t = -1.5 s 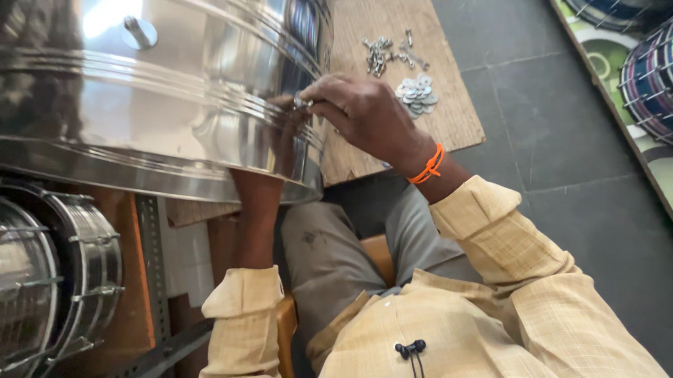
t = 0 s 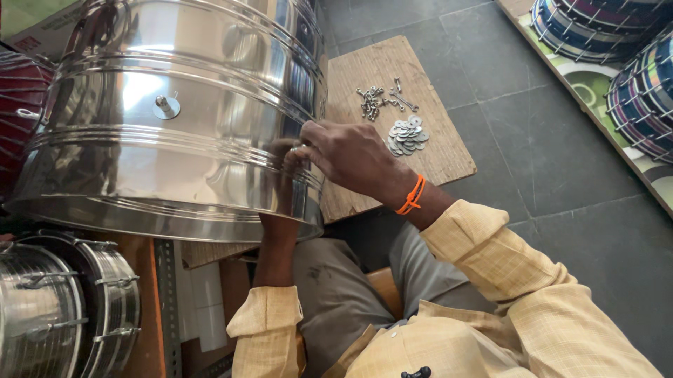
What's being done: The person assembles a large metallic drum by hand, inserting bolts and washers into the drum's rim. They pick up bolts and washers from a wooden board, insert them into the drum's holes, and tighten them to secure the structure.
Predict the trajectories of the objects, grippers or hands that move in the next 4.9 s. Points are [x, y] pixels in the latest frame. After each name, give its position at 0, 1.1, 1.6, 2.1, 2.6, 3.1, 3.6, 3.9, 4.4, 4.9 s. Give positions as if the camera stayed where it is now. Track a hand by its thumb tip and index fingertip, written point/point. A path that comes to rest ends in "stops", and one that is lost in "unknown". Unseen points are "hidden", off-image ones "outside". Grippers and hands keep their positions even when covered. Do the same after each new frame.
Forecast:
left hand: [292, 156]/[297, 149] [293, 152]/[294, 148] [281, 169]/[280, 148] [286, 165]/[293, 147] [280, 161]/[280, 142] [292, 154]/[295, 151] [294, 157]/[292, 136] [291, 156]/[289, 138] [297, 150]/[300, 145] [299, 159]/[302, 149]
right hand: [299, 151]/[312, 142] [299, 149]/[316, 147] [299, 146]/[315, 145] [300, 143]/[315, 144] [304, 141]/[322, 145] [309, 138]/[321, 139] [309, 140]/[322, 143] [310, 137]/[322, 140] [305, 153]/[320, 151] [307, 152]/[311, 147]

